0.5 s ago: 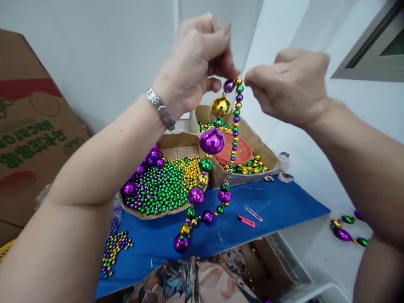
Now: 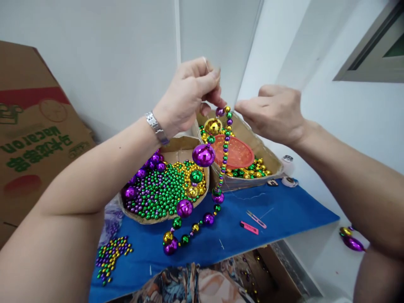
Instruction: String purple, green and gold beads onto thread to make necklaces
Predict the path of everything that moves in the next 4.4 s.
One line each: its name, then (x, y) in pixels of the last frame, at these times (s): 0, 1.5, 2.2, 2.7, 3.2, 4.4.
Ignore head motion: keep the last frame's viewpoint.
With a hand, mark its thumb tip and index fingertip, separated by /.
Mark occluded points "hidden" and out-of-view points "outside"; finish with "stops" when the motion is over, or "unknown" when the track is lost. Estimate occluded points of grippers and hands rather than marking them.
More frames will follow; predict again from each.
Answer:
purple, green and gold bead necklace: (202, 177) (201, 202) (201, 204) (199, 205) (199, 206) (200, 211)
left hand: (227, 62)/(215, 76) (228, 159)/(225, 162) (214, 155)/(213, 160) (220, 158)/(217, 162) (221, 158)/(216, 164) (212, 195)/(208, 199)
right hand: (243, 100)/(245, 112) (222, 170)/(231, 169) (225, 184)/(221, 173) (224, 186)/(230, 166) (226, 189)/(230, 171) (205, 231)/(206, 210)

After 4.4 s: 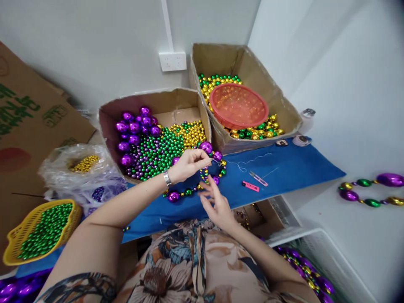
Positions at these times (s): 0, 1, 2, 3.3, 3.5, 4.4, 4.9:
left hand: (213, 161)/(208, 166) (220, 194)/(216, 201) (207, 179)/(203, 185) (201, 172)/(199, 179) (203, 173)/(200, 179) (200, 174)/(198, 179) (198, 172)/(198, 171)
right hand: (205, 195)/(207, 176) (219, 194)/(218, 195) unknown

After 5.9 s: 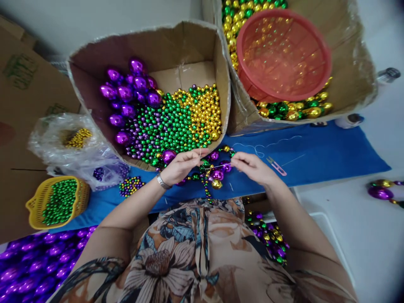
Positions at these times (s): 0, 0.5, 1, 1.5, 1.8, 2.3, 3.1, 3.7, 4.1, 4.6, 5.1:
purple, green and gold bead necklace: (208, 170) (213, 169) (211, 169) (213, 176) (213, 176) (211, 174) (211, 172) (213, 173) (214, 170) (214, 173) (219, 165)
left hand: (202, 161)/(200, 166) (203, 151)/(199, 157) (205, 159)/(201, 166) (220, 168)/(221, 171) (216, 165)/(215, 169) (213, 163)/(213, 166) (213, 164)/(214, 166) (212, 164)/(209, 166) (204, 162)/(199, 167) (217, 168)/(218, 172) (226, 183)/(226, 171)
right hand: (230, 162)/(231, 167) (262, 155)/(258, 163) (248, 162)/(247, 170) (218, 148)/(215, 151) (223, 164)/(216, 159) (214, 174)/(212, 167) (215, 174)/(219, 175) (242, 166)/(236, 172) (257, 161)/(252, 171) (221, 177)/(220, 173) (241, 143)/(233, 150)

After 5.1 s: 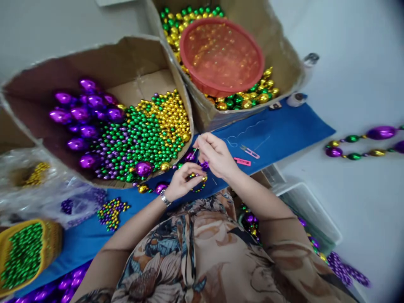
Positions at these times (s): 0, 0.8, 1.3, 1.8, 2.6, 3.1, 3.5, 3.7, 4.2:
purple, green and gold bead necklace: (189, 164) (194, 166) (193, 169) (193, 169) (193, 170) (191, 171) stops
pale pink thread snips: (250, 151) (244, 147) (205, 172) (203, 172) (228, 170) stops
bright pink lighter: (243, 162) (243, 162) (243, 162) (243, 162) (241, 161) (203, 169) (199, 167) (199, 167) (202, 170)
left hand: (202, 179)/(201, 168) (202, 178)/(203, 164) (202, 182)/(204, 163) (202, 182)/(204, 163) (193, 175)/(196, 156) (195, 179)/(198, 155) stops
right hand: (199, 138)/(197, 147) (246, 149)/(243, 147) (205, 174)/(202, 175) (206, 172)/(202, 174) (242, 163)/(243, 158) (202, 172)/(202, 175) (198, 167)/(202, 175) stops

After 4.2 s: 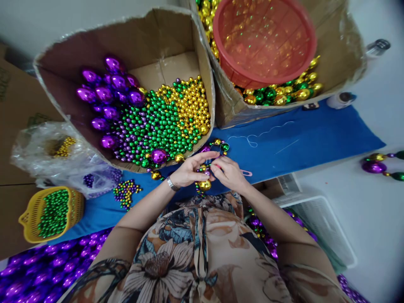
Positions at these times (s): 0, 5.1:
purple, green and gold bead necklace: (203, 168) outside
bright pink lighter: (217, 167) (247, 164)
left hand: (210, 179)/(217, 154) (249, 206)/(249, 193)

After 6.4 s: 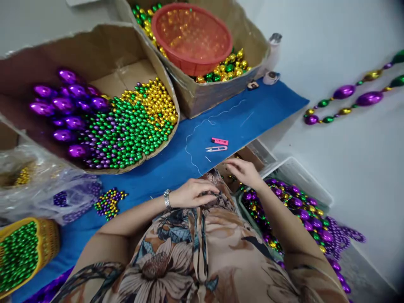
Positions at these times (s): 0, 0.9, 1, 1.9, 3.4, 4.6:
long thin needle: (247, 119) (247, 119) (247, 119) (249, 116) (185, 148) (186, 149)
loose white thread: (199, 126) (204, 120) stops
left hand: (215, 199)/(221, 194) (198, 146)/(200, 150) (195, 144)/(197, 148) (179, 136)/(178, 139) (181, 147)/(183, 148) (182, 148)/(183, 149)
right hand: (229, 168)/(223, 164) (203, 161)/(207, 162) (202, 160)/(206, 163) (240, 124)/(236, 123) (187, 146)/(184, 147) (187, 147)/(185, 148)

